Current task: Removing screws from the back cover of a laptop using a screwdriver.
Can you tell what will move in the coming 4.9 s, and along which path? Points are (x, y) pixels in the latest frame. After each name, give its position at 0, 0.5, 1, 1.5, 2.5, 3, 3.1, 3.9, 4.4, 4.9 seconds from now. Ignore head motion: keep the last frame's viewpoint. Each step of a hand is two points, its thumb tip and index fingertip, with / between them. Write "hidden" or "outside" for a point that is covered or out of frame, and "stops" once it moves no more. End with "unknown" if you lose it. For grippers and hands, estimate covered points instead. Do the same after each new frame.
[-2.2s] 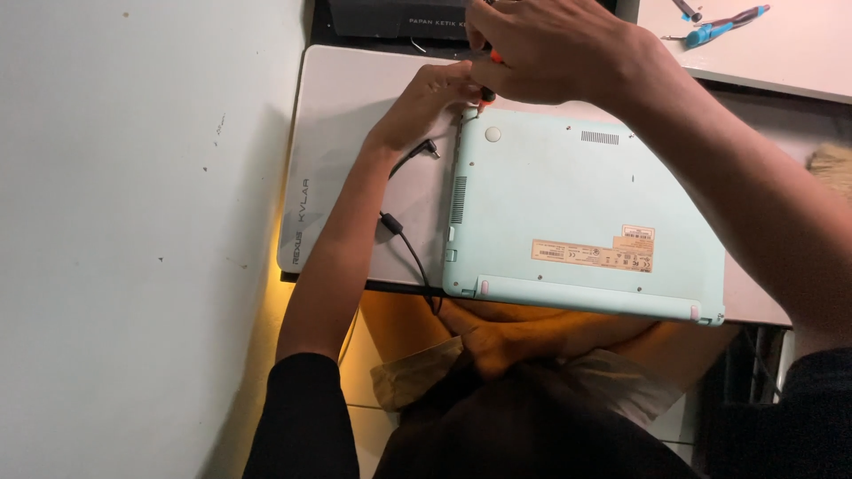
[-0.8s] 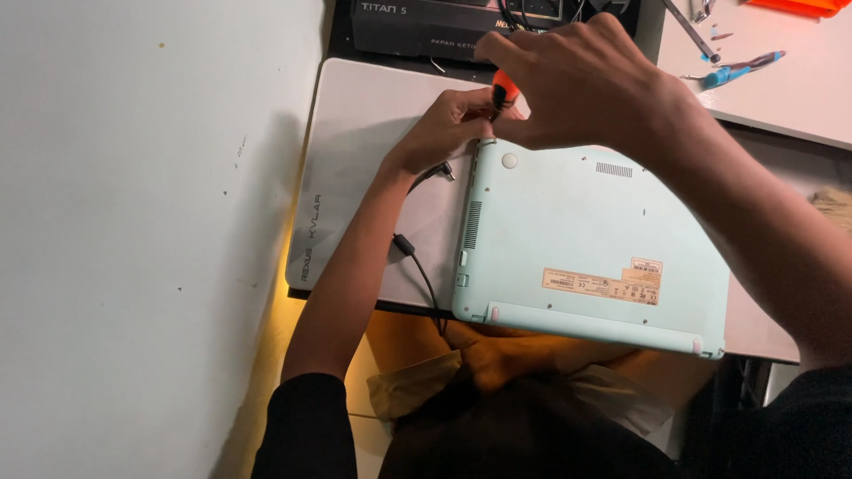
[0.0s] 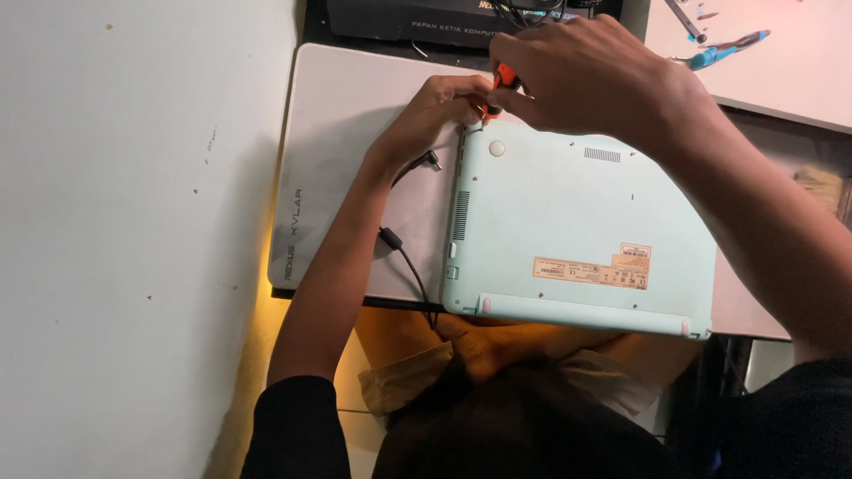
orange and black screwdriver: (501, 84) (502, 93) (493, 92) (501, 90) (770, 195) (779, 191) (776, 191) (743, 153) (775, 154) (765, 157)
left hand: (473, 122)/(501, 111) (459, 121)/(497, 108) (469, 117)/(493, 111) (471, 125)/(489, 123) (553, 175)/(564, 135) (686, 194)/(707, 171) (686, 194)/(706, 172) (679, 193)/(697, 172) stops
right hand: (495, 87)/(518, 67) (482, 81)/(523, 73) (483, 99)/(507, 84) (505, 120)/(510, 85) (768, 199)/(776, 185) (775, 196)/(787, 182) (771, 194)/(784, 182) (728, 166)/(736, 156) (761, 159)/(780, 145) (745, 167)/(765, 150)

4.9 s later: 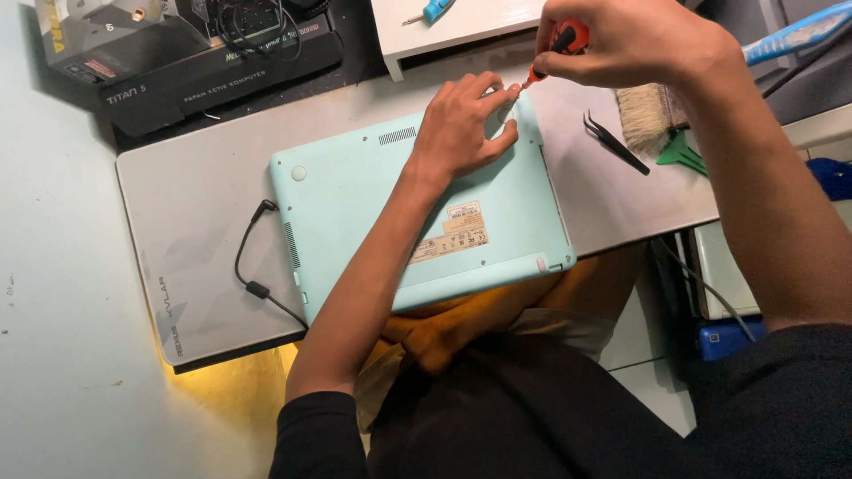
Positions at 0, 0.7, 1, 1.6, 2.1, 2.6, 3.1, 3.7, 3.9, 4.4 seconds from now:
orange and black screwdriver: (556, 51) (535, 60) (522, 65) (515, 50) (528, 55) (527, 52) (519, 63) (516, 65) (514, 64) (516, 53)
left hand: (509, 119)/(513, 91) (494, 103)/(504, 61) (537, 87)/(528, 64) (520, 86)/(527, 67) (538, 89)/(522, 66) (522, 82)/(533, 68) (531, 95)/(525, 75) (534, 101)/(523, 83) (521, 89)/(527, 81) (516, 89)/(514, 54)
right hand: (542, 70)/(556, 43) (522, 50)/(572, 53) (485, 23)/(544, 53) (508, 42)/(532, 22) (486, 39)/(549, 76) (508, 56)/(538, 17) (486, 49)/(555, 58) (486, 43)/(552, 57) (513, 46)/(550, 41) (491, 59)/(525, 28)

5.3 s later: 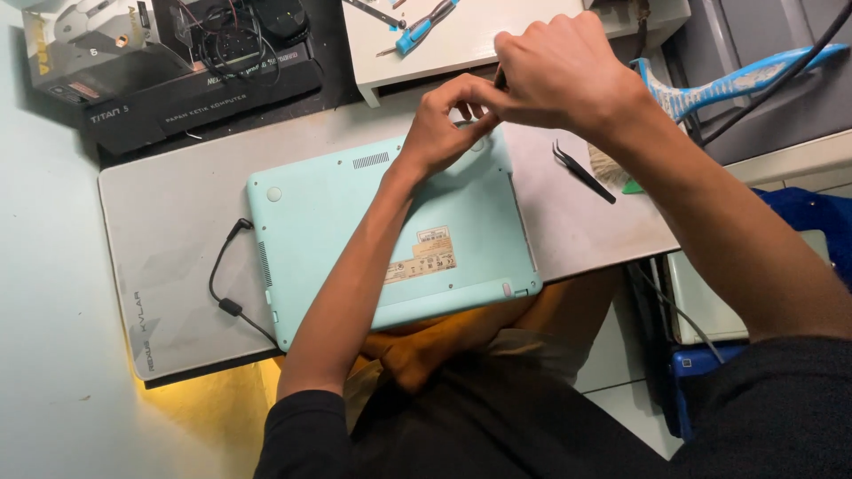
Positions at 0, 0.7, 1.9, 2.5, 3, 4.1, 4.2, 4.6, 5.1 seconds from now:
orange and black screwdriver: (501, 85) (496, 83) (480, 89) (488, 91) (490, 92) (500, 88) stops
left hand: (503, 120)/(499, 112) (498, 115)/(503, 88) (494, 118)/(493, 108) (505, 123)/(500, 114) (460, 105)/(493, 89) (467, 109)/(499, 95) (469, 109)/(498, 98) (463, 96)/(490, 89) (474, 114)/(474, 122)
right hand: (476, 83)/(529, 74) (481, 90)/(506, 56) (481, 67)/(505, 61) (498, 73)/(522, 81) (489, 101)/(508, 60) (481, 75)/(539, 70) (481, 81)/(537, 75) (499, 104)/(510, 65) (511, 98)/(519, 80)

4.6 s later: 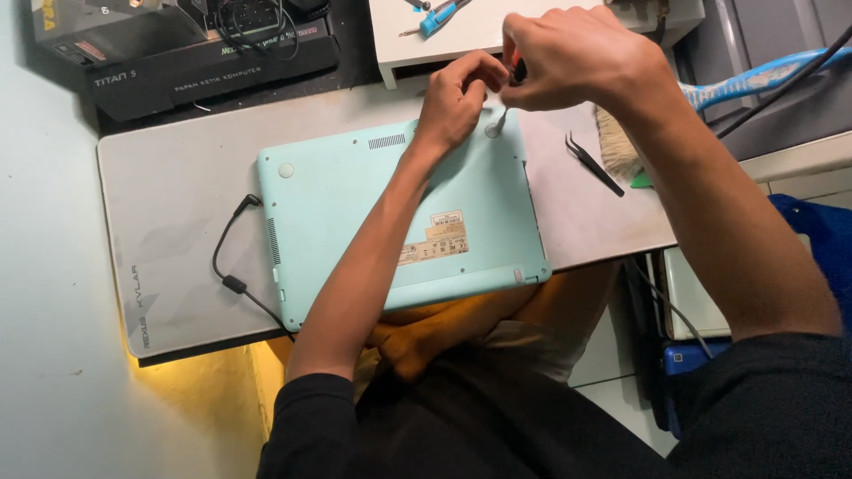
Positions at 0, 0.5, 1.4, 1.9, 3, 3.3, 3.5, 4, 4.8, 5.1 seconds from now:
mint green laptop: (402, 213) (402, 213) (402, 213) (402, 213) (388, 208) (408, 199) (413, 207) (429, 251) (400, 271) (399, 240)
orange and black screwdriver: (515, 72) (517, 73) (521, 79) (554, 102) (595, 198) (522, 141) (494, 150) (484, 222) (354, 152) (484, 91)
left hand: (478, 84)/(507, 78) (486, 104)/(484, 112) (485, 100)/(486, 104) (484, 113)/(493, 106) (495, 242)/(480, 181) (423, 233)/(379, 167) (428, 235)/(384, 175) (434, 239)/(430, 183) (445, 299)/(428, 205) (458, 227)/(392, 171)
right hand: (514, 94)/(526, 55) (527, 89)/(535, 71) (517, 94)/(536, 73) (540, 106)/(566, 114) (575, 206)/(586, 191) (519, 148)/(518, 133) (490, 157)/(488, 143) (474, 236)/(475, 210) (351, 162)/(345, 145) (486, 89)/(477, 83)

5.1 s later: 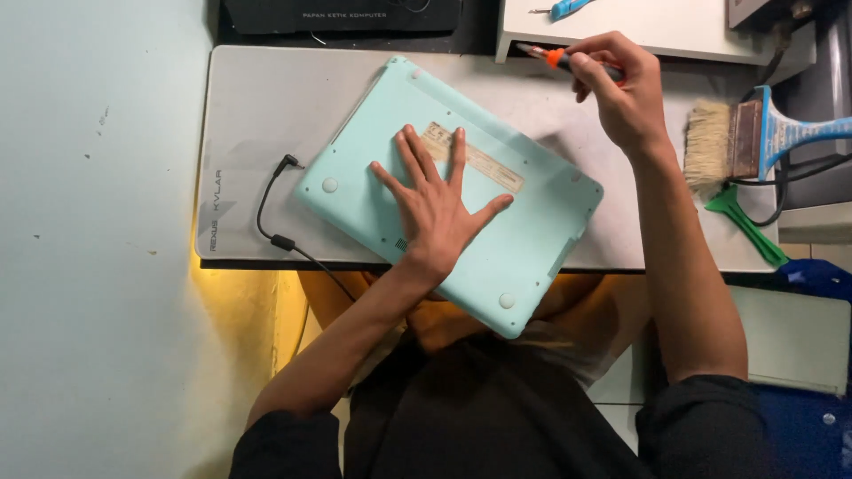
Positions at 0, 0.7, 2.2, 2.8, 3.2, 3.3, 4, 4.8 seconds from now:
mint green laptop: (450, 194) (436, 175) (428, 177) stops
orange and black screwdriver: (572, 63) (562, 46) (608, 79) (586, 58) (588, 68) (580, 72) (584, 57) (584, 62)
left hand: (509, 196)/(460, 128) (530, 174)/(525, 88) (554, 111)/(542, 89) (557, 117)/(542, 97) (563, 98)/(568, 57) (584, 120)/(568, 65) (595, 100)/(587, 79) (573, 83)/(585, 74)
right hand: (576, 61)/(568, 54) (555, 48)/(563, 31) (598, 75)/(616, 73) (572, 66)/(590, 46) (574, 28)/(614, 51) (573, 23)/(619, 62) (584, 32)/(634, 65) (581, 46)/(613, 65)

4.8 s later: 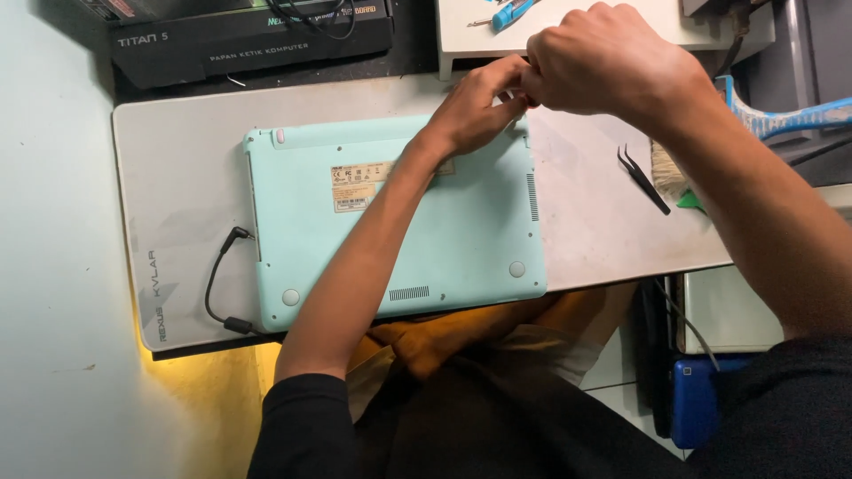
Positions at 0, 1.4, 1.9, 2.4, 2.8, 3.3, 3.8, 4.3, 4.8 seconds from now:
mint green laptop: (394, 217) (394, 217) (394, 217) (394, 217) (412, 215) (428, 207) stops
orange and black screwdriver: (535, 80) (531, 85) (526, 89) (529, 85) (462, 139) (344, 111) (339, 108) stops
left hand: (527, 102)/(538, 92) (482, 82)/(512, 81) (482, 78)/(509, 77) (356, 62)/(370, 66) (341, 171)/(270, 114) (333, 181)/(304, 148) stops
right hand: (530, 64)/(565, 79) (531, 95)/(543, 81) (542, 92)/(552, 95) (538, 96)/(532, 75) (457, 148)/(460, 127) (339, 117)/(332, 99) (337, 112)/(326, 94) (336, 112)/(324, 94) (329, 110)/(321, 93)

